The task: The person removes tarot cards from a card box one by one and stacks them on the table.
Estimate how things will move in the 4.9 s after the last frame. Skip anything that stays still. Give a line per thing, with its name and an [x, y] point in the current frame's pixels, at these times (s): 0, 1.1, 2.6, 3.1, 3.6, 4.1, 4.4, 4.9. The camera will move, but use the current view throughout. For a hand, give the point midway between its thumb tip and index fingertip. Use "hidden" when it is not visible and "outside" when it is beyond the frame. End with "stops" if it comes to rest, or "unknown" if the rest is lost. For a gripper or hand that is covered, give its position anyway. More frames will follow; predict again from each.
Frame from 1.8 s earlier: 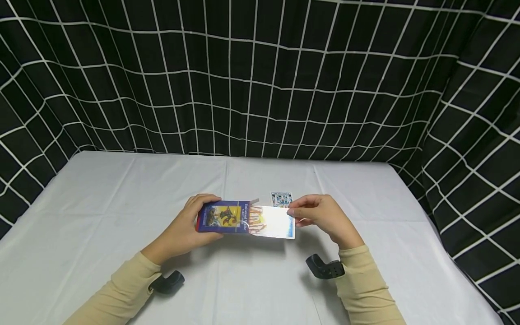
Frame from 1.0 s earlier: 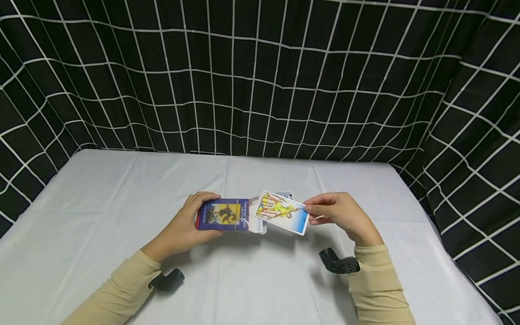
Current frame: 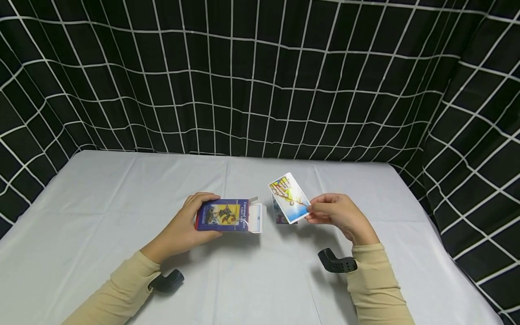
tarot card with yellow figure and blue sky: [290, 198] [284, 205] stops
right hand: [314, 205] [304, 212] [304, 220] [305, 217] [301, 201] [288, 202] [284, 203] [284, 204]

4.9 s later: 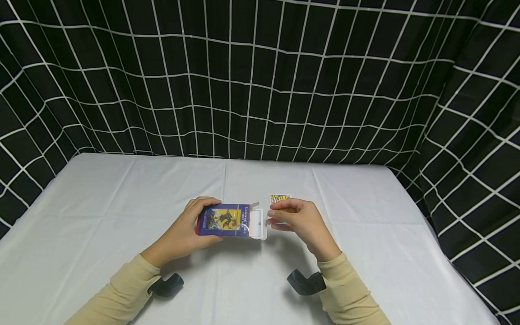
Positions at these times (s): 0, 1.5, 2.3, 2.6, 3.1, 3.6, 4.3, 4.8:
tarot card with red-robed figure: [256, 222] [259, 226] [263, 224] [264, 225] [267, 227] [273, 227] [283, 214] [289, 204]
right hand: [282, 206] [277, 210] [286, 209] [287, 208] [293, 212] [298, 212] [311, 205] [313, 204]

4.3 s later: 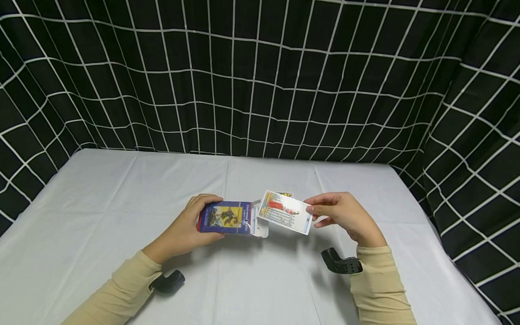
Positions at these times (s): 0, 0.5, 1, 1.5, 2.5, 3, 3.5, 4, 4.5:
tarot card with red-robed figure: [285, 212] [291, 202] [289, 205] [285, 204] stops
right hand: [313, 204] [316, 202] [312, 209] [306, 209] [303, 213] [303, 219] [304, 220] [304, 214] [299, 199]

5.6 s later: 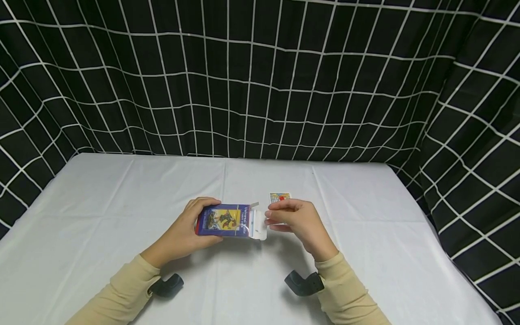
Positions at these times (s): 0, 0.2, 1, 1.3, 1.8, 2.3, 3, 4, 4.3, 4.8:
tarot card with orange figure and swords: [253, 221] [253, 221] [254, 222] [254, 223] [256, 223] [256, 225] [259, 224] [263, 225] stops
right hand: [280, 207] [279, 208] [273, 213] [272, 213] [270, 213] [271, 213] [278, 209] [285, 208] [288, 209] [291, 210]

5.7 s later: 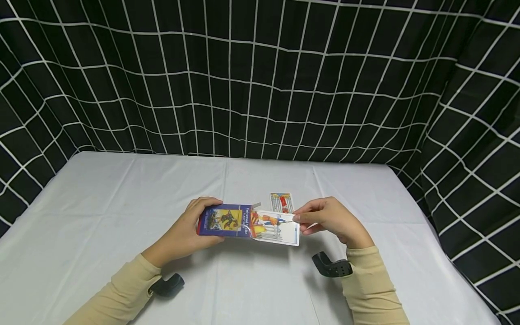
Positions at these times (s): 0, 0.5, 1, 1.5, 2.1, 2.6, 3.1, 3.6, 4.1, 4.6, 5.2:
tarot card with orange figure and swords: [275, 227] [279, 226] [283, 224] [287, 214] [287, 205] [286, 205] [284, 203] [284, 205] [283, 207] stops
right hand: [303, 213] [308, 212] [312, 213] [316, 208] [313, 205] [309, 209] [304, 210] [302, 212] [303, 218] [302, 222] [299, 205]

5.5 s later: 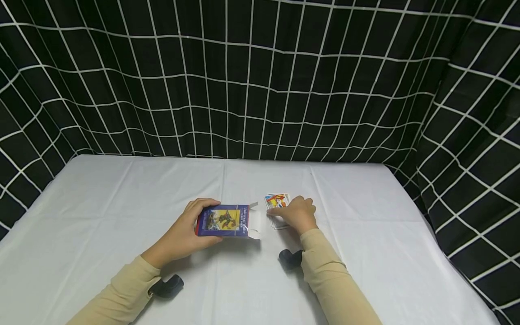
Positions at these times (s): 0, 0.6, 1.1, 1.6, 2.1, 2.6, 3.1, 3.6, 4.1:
right hand: [291, 205] [291, 203] [289, 201] [286, 204] [287, 193] [282, 201] [272, 211] [267, 217] [265, 220]

